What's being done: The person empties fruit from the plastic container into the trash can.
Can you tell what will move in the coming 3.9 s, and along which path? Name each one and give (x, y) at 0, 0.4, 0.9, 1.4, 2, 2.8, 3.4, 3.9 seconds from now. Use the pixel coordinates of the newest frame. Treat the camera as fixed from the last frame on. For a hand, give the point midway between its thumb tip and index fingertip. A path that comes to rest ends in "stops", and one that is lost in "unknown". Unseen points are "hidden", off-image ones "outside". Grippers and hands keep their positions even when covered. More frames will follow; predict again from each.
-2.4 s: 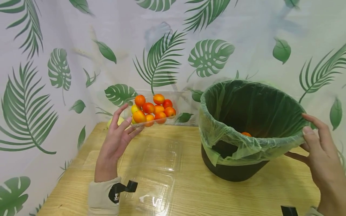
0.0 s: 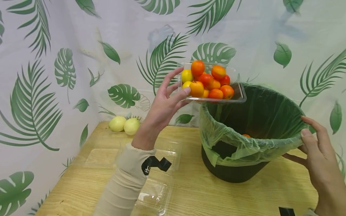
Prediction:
clear plastic tray: (212, 85) (229, 88) (238, 92) (238, 94) (238, 96) (237, 97) stops
bunch of cherry tomatoes: (207, 82) (224, 83) (236, 90) (234, 93) (233, 94) (231, 96) (232, 97) (233, 99)
left hand: (190, 81) (208, 82) (220, 84) (223, 87) (225, 90) (228, 93) (229, 96) (231, 99)

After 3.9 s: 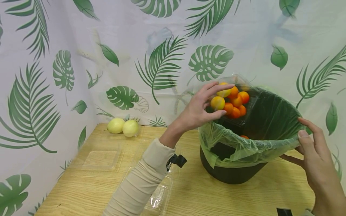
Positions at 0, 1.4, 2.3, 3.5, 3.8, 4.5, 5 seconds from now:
clear plastic tray: (234, 101) (236, 102) (237, 98) (160, 108) (157, 112) (161, 127) (163, 133)
bunch of cherry tomatoes: (231, 101) (249, 137) stops
left hand: (229, 101) (230, 104) (222, 96) (148, 109) (146, 113) (153, 121) (155, 124)

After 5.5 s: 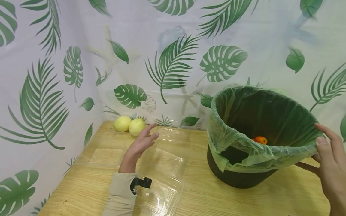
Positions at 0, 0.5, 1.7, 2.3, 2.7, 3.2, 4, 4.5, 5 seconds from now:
clear plastic tray: (128, 128) (128, 128) (128, 128) (133, 128) (133, 128) (134, 128) (135, 127) (135, 124) (140, 123)
pale yellow apple: (137, 127) (137, 127) (137, 127) (137, 127) (138, 128) (139, 129) (140, 128) (140, 123) (147, 120)
left hand: (165, 127) (161, 125) (124, 116) (124, 126) (125, 124) (128, 124) (128, 118) (126, 120) (129, 120)

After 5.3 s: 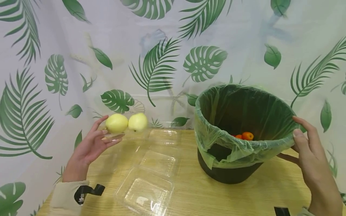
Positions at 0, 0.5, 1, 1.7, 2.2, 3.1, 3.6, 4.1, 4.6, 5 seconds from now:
clear plastic tray: (128, 126) (135, 116) (146, 105) (184, 95) (199, 92) (211, 95) (212, 96) (214, 95) (211, 89) (184, 96)
pale yellow apple: (117, 124) (123, 113) (132, 98) (169, 85) (192, 82) (209, 96) (211, 100) (224, 107) hidden hidden
pale yellow apple: (138, 122) (147, 112) (159, 100) (194, 95) (211, 93) (224, 101) (226, 99) (231, 95) hidden hidden
left hand: (119, 122) (123, 113) (130, 99) (165, 85) (189, 85) (211, 104) (213, 105) (216, 108) (210, 100) (169, 94)

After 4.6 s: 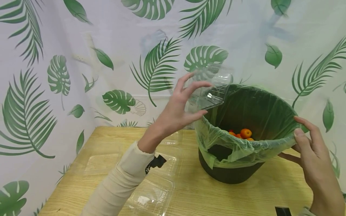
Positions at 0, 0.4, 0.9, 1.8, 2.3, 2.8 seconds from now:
clear plastic tray: (211, 89) (184, 96) (139, 103) (113, 125) (117, 130) (127, 134)
left hand: (210, 99) (169, 93) (126, 107) (108, 122) (112, 126) (121, 130)

